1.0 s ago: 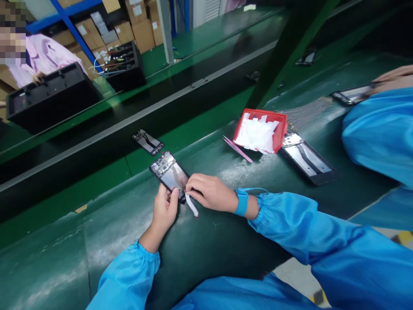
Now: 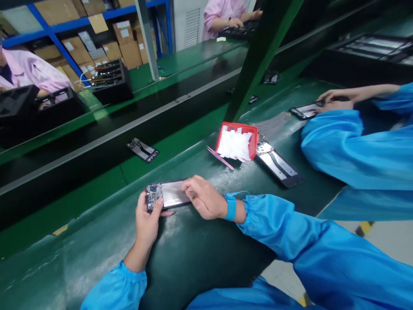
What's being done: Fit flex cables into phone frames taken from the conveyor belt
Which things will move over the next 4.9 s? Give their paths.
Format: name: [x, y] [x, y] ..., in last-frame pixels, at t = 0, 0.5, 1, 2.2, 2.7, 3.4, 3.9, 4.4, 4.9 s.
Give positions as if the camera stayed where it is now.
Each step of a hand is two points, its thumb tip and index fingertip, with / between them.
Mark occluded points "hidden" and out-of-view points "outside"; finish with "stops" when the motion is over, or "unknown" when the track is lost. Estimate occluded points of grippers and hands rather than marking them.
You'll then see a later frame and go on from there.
black phone frame with flex cable: [170, 195] [177, 195] [178, 198] [168, 191] [172, 194] [170, 194] [176, 207] [176, 217] [176, 222]
left hand: [162, 197]/[152, 186] [173, 203]/[161, 193] [174, 203]/[167, 192] [159, 195]/[153, 189] [165, 204]/[157, 196] [162, 199]/[154, 193] [170, 202]/[165, 193] [176, 205]/[170, 195] [176, 208]/[171, 199]
right hand: [190, 196]/[184, 194] [180, 198]/[170, 195] [179, 201]/[170, 200] [187, 183]/[181, 172] [180, 189]/[180, 169] [180, 188]/[175, 176] [182, 199]/[173, 195] [176, 205]/[174, 192] [177, 208]/[167, 197]

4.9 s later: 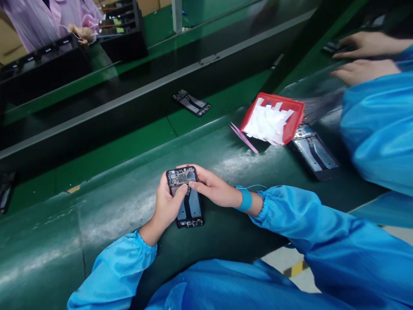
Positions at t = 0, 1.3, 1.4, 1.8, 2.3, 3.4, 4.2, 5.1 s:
black phone frame with flex cable: [185, 197] [182, 174] [183, 174] [185, 163] [103, 142] [98, 124] stops
left hand: [186, 183]/[181, 174] [179, 177]/[166, 154] [179, 177]/[165, 154] [185, 177]/[179, 164] [134, 151]/[125, 142] [146, 159]/[149, 159] [145, 158]/[148, 159] [143, 157]/[146, 157]
right hand: [188, 184]/[177, 172] [190, 168]/[180, 167] [190, 168]/[180, 167] [196, 159]/[190, 153] [188, 172]/[183, 173] [181, 189]/[182, 195] stops

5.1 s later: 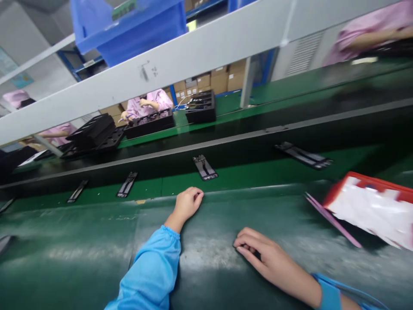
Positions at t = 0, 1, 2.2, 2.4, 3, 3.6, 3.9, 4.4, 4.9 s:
black phone frame with flex cable: [127, 184] hidden [244, 205] [243, 204] [252, 208] [257, 217] [263, 219] [264, 222] [267, 222]
right hand: [236, 244]/[235, 252] [240, 237]/[234, 236] [245, 229]/[242, 231] [250, 224]/[252, 231] [254, 238]/[238, 221] [267, 226]/[260, 228] [255, 227]/[245, 223] [252, 228]/[248, 224] [251, 227]/[250, 226]

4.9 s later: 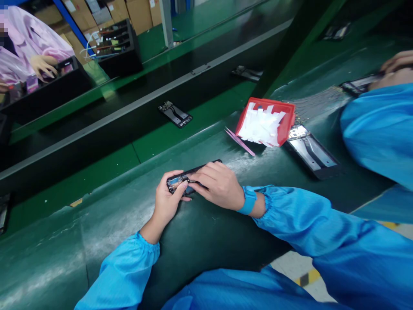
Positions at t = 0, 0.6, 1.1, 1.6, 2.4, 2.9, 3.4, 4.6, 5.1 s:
black phone frame with flex cable: [193, 177] [190, 177] [179, 172] [183, 171] [178, 176] [180, 182] [189, 199] [173, 186] [164, 155]
left hand: [188, 183]/[181, 172] [183, 179]/[176, 172] [173, 174]/[165, 169] [178, 181]/[170, 173] [172, 177]/[163, 172] [175, 177]/[168, 167] [192, 187]/[183, 177] [168, 175]/[162, 167] [147, 165]/[152, 159]
right hand: [189, 181]/[190, 180] [190, 181]/[186, 179] [201, 163]/[198, 150] [191, 169]/[196, 148] [186, 180]/[186, 157] [191, 179]/[190, 177] [188, 184]/[185, 174] [185, 195]/[175, 176] [188, 179]/[184, 168]

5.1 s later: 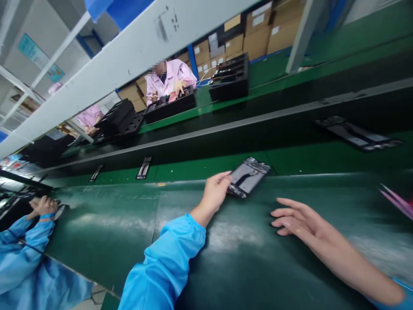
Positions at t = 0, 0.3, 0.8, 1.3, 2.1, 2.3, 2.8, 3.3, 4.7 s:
black phone frame with flex cable: [248, 177] [224, 156] stops
black phone frame with flex cable: [144, 168] [144, 168] [148, 165] [256, 176] [279, 195] [284, 196] [282, 199] [283, 196] [310, 216]
white backing strip: hidden hidden hidden hidden [285, 244] [285, 243] [317, 212] hidden hidden
left hand: [230, 178]/[237, 175] [197, 162]/[196, 157] [152, 172]/[141, 170] [244, 193]/[230, 182] [262, 208]/[259, 200] [262, 205]/[257, 198] [259, 202]/[251, 190] [263, 202]/[254, 194] [279, 218]/[266, 202]
right hand: [284, 216]/[276, 201] [281, 219]/[274, 207] [278, 218]/[266, 209] [278, 218]/[268, 209] [276, 223]/[278, 227] [275, 223]/[270, 222] [336, 204]/[329, 208] [343, 210]/[323, 186] [287, 220]/[279, 217]

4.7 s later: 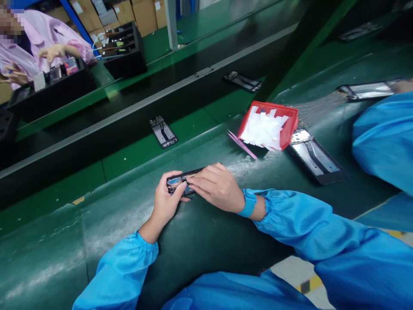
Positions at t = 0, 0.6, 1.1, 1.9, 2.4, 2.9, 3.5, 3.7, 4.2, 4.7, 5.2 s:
black phone frame with flex cable: [192, 179] [192, 177] [180, 170] [187, 174] [190, 174] [183, 173] [185, 180] [187, 188] [190, 197] [188, 199] [188, 200]
left hand: [187, 183]/[179, 173] [186, 182]/[178, 173] [170, 172]/[163, 167] [179, 185]/[171, 175] [182, 188]/[175, 178] [176, 180]/[168, 172] [177, 179]/[171, 166] [184, 182]/[175, 171] [189, 187]/[183, 176] [188, 185]/[182, 178] [188, 186]/[180, 181]
right hand: [191, 183]/[187, 183] [192, 181]/[185, 180] [201, 164]/[197, 150] [188, 172]/[197, 148] [185, 180]/[194, 153] [188, 176]/[191, 154] [194, 174]/[190, 172] [189, 182]/[187, 172] [189, 184]/[185, 173] [189, 185]/[180, 170] [187, 187]/[181, 176]

